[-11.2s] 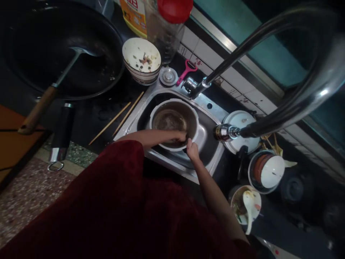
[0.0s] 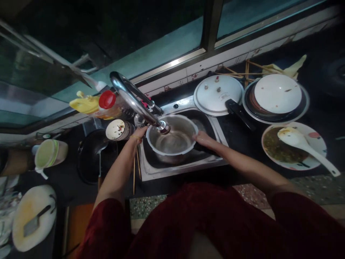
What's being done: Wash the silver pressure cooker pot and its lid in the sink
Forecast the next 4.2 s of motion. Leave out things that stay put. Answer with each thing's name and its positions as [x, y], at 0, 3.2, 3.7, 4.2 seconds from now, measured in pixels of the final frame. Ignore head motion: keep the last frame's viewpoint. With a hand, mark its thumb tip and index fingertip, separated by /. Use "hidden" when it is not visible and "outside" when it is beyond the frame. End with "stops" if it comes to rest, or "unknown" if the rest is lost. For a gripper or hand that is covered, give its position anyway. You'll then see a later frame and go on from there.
silver pressure cooker pot: [171, 138] [178, 140] stops
left hand: [152, 126]/[151, 127] [192, 140]/[196, 134] [175, 139]/[180, 135] [176, 138]/[180, 133]
right hand: [193, 137]/[191, 139] [191, 134]/[190, 123] [188, 131]/[188, 122] [187, 130]/[189, 123]

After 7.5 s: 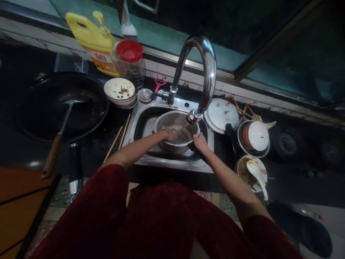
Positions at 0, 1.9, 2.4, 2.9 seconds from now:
silver pressure cooker pot: [177, 132] [166, 137] [170, 138] [170, 138]
left hand: [174, 135]/[174, 131] [147, 140]/[145, 130] [151, 142]/[148, 133] [151, 141]/[148, 134]
right hand: [194, 135]/[194, 134] [151, 142]/[149, 142] [174, 144]/[171, 144] unknown

